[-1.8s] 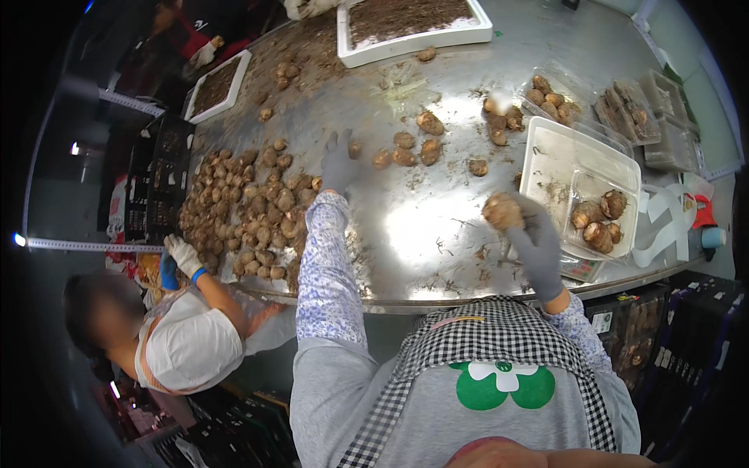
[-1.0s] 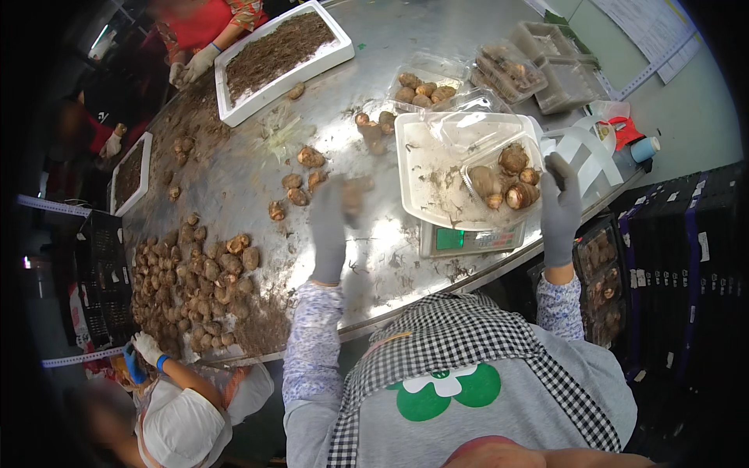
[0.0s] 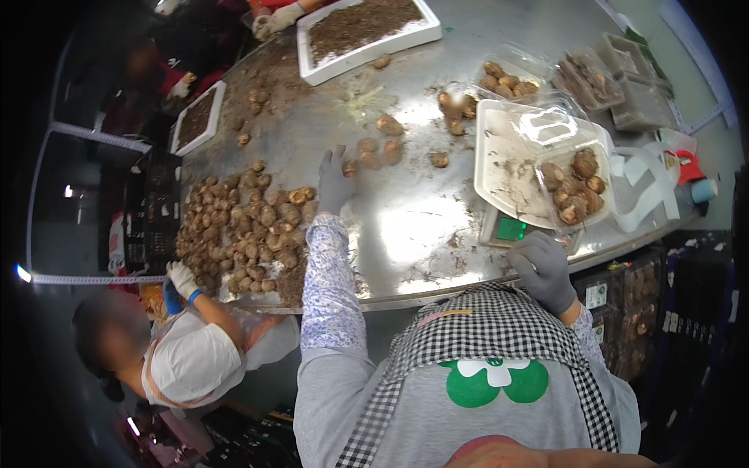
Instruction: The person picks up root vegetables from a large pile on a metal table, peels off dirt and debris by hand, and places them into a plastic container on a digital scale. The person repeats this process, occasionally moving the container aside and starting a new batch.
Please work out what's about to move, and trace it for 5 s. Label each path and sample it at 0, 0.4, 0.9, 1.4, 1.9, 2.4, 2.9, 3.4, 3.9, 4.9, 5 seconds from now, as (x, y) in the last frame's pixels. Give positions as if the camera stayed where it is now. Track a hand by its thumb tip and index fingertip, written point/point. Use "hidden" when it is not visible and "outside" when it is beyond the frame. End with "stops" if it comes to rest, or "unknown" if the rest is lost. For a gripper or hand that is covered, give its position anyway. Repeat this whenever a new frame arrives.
brown taro with pale tip: (350, 168) (370, 158) (472, 213) (577, 179) stops
left hand: (354, 171)/(340, 148) (382, 166)/(367, 150) (477, 181)/(478, 178) (522, 138)/(519, 123) (407, 209)/(411, 205) (465, 249)/(464, 232) (411, 247)/(411, 240) (448, 167)/(443, 162) (563, 190)/(559, 165) (414, 180)/(418, 172) (434, 174)/(436, 164)
right hand: (514, 265)/(517, 260) (502, 275)/(502, 269) (502, 277)/(500, 271) (518, 283)/(516, 273) (624, 244)/(616, 240) (635, 224)/(629, 213) (641, 211)/(638, 199) (608, 209)/(603, 202) (625, 219)/(613, 213) (636, 134)/(608, 118) (647, 149)/(618, 124)

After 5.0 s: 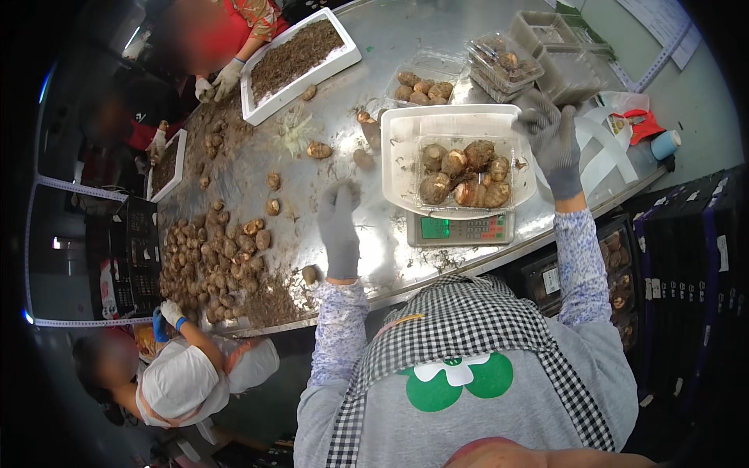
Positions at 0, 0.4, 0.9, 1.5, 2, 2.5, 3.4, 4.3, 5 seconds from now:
clear clamshell box of taro: (465, 173) (469, 173) (475, 175) (626, 281) (625, 388) (616, 377) hidden hidden hidden
left hand: (343, 190)/(347, 180) (416, 200)/(409, 176) (418, 197)/(420, 170) (560, 307)/(582, 272) (557, 288)/(564, 281) (535, 265)/(538, 257) (410, 262)/(409, 251) (413, 243)/(413, 237) (416, 233)/(417, 229)
right hand: (563, 113)/(527, 97) (516, 203)/(519, 191) (509, 202)/(503, 212) (606, 299)/(601, 267) (615, 395)/(623, 390) (612, 372)/(619, 378) (554, 67)/(561, 66) (560, 50)/(558, 47) (542, 44)/(542, 42)

